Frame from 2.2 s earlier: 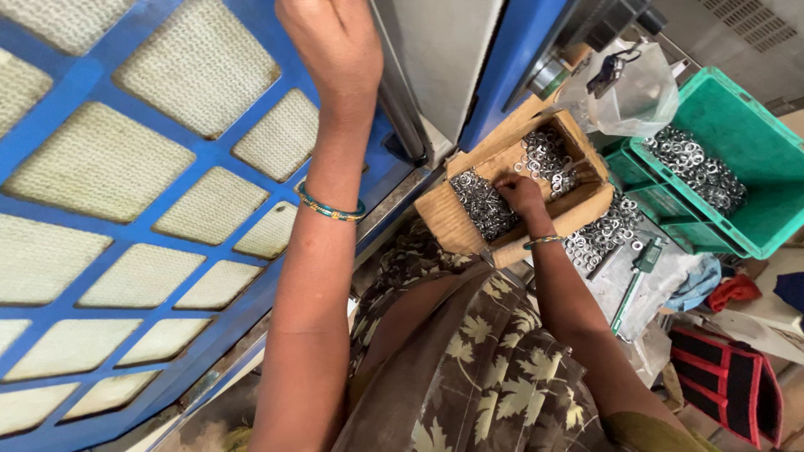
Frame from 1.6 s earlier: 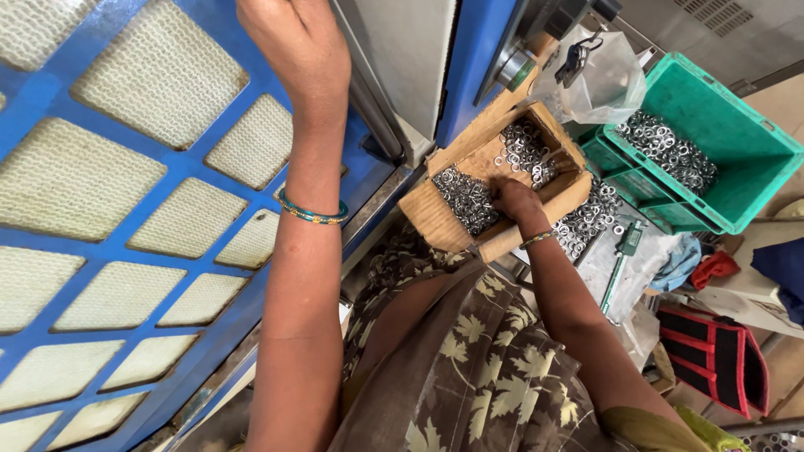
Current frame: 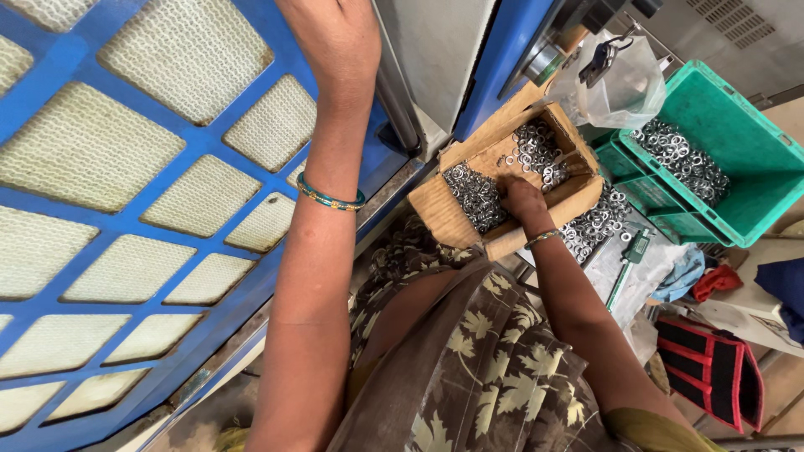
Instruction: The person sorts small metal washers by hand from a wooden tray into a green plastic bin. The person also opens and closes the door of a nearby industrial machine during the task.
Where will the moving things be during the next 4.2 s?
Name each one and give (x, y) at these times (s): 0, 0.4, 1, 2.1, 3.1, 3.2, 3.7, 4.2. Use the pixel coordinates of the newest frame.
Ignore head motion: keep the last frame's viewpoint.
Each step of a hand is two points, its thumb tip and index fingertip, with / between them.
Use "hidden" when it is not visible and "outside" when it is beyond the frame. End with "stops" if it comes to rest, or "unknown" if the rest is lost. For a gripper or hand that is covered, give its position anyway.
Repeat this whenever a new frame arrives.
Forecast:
right hand: (504, 200)/(501, 187) (509, 177)/(507, 181) (506, 178)/(510, 155) (505, 184)/(505, 181) (460, 186)/(460, 185) (458, 188)/(461, 187) (465, 191)/(461, 190) (470, 195)/(470, 191)

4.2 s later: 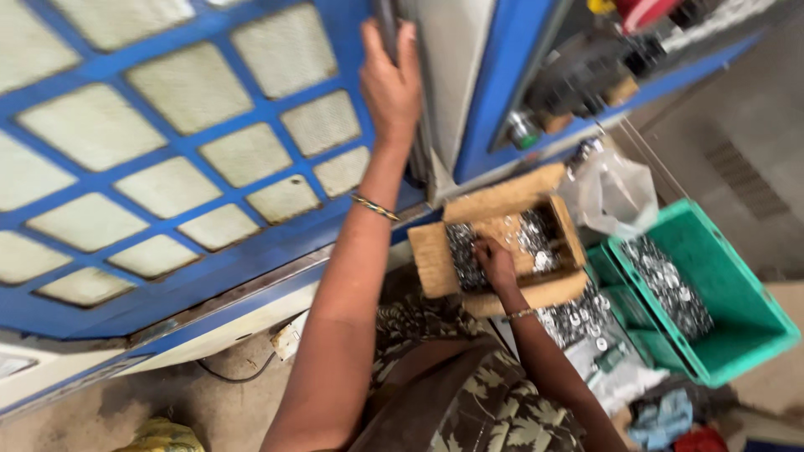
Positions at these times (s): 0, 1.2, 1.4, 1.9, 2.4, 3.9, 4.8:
left hand: (409, 30)/(392, 23) (412, 36)/(395, 35) (409, 36)/(393, 37) (409, 38)/(394, 44) (411, 40)/(390, 38) (414, 46)/(397, 45) (400, 53)/(394, 53)

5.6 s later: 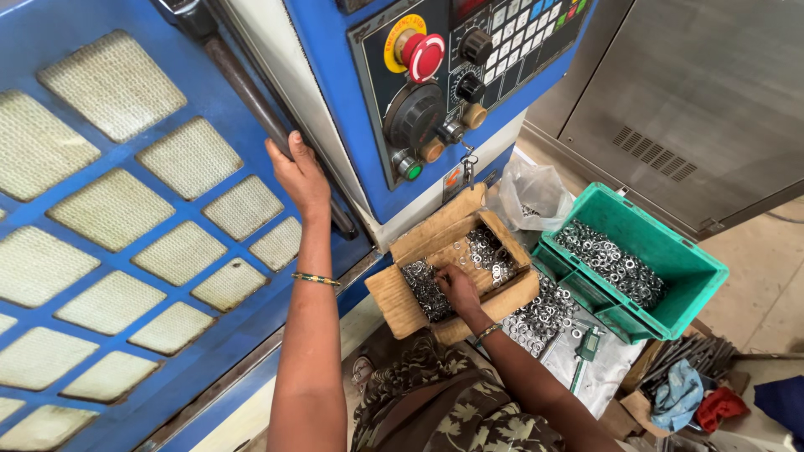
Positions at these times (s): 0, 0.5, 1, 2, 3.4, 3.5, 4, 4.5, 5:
blue sliding machine door with grid windows: (53, 311) (53, 311) (53, 311) (35, 308) outside outside outside outside outside
small metal washer: (438, 275) (438, 274) (439, 274) hidden hidden hidden (173, 270) (102, 251) (110, 248)
left hand: (293, 133)/(297, 138) (294, 133)/(298, 139) (294, 132)/(299, 141) (273, 159)/(278, 162) outside outside outside outside outside
right hand: (437, 280)/(442, 274) (438, 281)/(442, 275) (436, 280)/(441, 274) (449, 277)/(450, 272) (343, 268)/(344, 266) (312, 277)/(312, 278) (176, 272)/(177, 268) (105, 260)/(105, 249) (116, 258)/(112, 248)

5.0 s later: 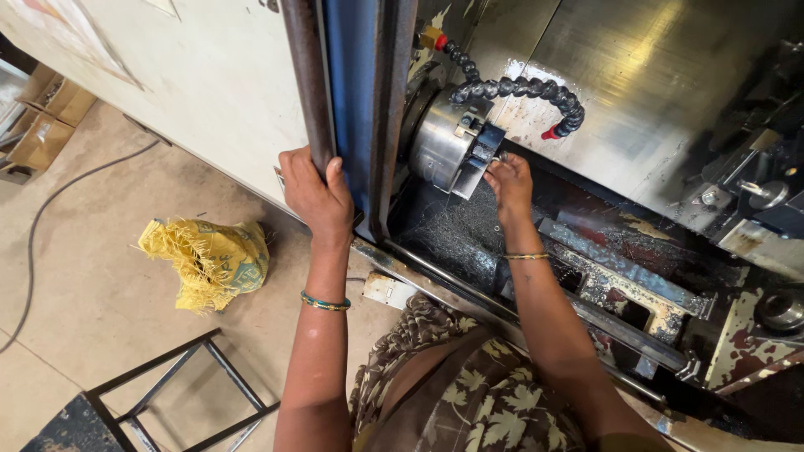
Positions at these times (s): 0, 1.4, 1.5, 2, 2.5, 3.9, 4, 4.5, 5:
small metal washer: (502, 156) (496, 161) (497, 161) (497, 163) (494, 162) (496, 152) (496, 153) (495, 147) (482, 145)
small shiny metal washer: (491, 161) (493, 172) (494, 174) (504, 176) (512, 179) hidden hidden hidden hidden
right hand: (497, 165)/(503, 157) (495, 167)/(498, 161) (495, 167)/(497, 161) (496, 168)/(499, 163) (496, 166)/(495, 165) (494, 172)/(500, 153) (494, 172)/(500, 153) (493, 171)/(499, 151) (494, 190)/(499, 170)

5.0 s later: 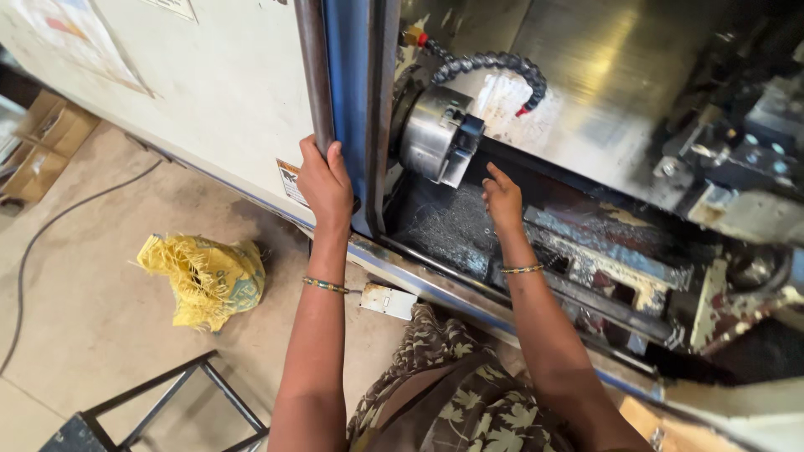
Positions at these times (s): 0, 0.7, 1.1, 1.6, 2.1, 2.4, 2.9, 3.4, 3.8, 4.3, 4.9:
blue sliding machine door with grid windows: (353, 110) (381, 135) (502, 243) (681, 313) (693, 328) outside stops
small shiny metal washer: hidden (592, 288) (739, 433) outside outside outside outside outside outside outside outside
left hand: (334, 140)/(322, 138) (426, 177)/(412, 166) (569, 259)/(560, 243) (710, 342)/(697, 324) (776, 377)/(755, 352) (770, 375)/(750, 350) (773, 395)/(761, 351) outside outside outside outside
right hand: (487, 182)/(490, 165) (586, 283)/(616, 264) (727, 420)/outside outside outside outside outside outside outside outside outside

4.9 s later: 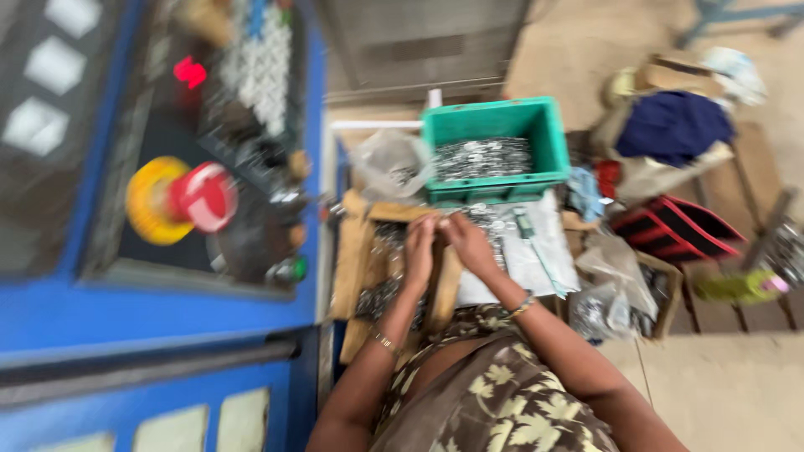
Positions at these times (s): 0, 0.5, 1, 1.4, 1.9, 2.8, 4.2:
small shiny metal washer: (441, 220) (426, 211) (429, 216) (432, 215) hidden hidden hidden
left hand: (425, 222)/(433, 216) (409, 214)/(422, 203) (409, 216)/(426, 205) (413, 217)/(428, 206) (408, 222)/(412, 222) (388, 273)/(393, 268) (389, 281)/(390, 281)
right hand: (440, 224)/(445, 221) (435, 225)/(435, 208) (434, 226)/(436, 211) (436, 227)/(437, 211) (460, 161)/(465, 138) (421, 279)/(417, 275) (419, 287)/(414, 286)

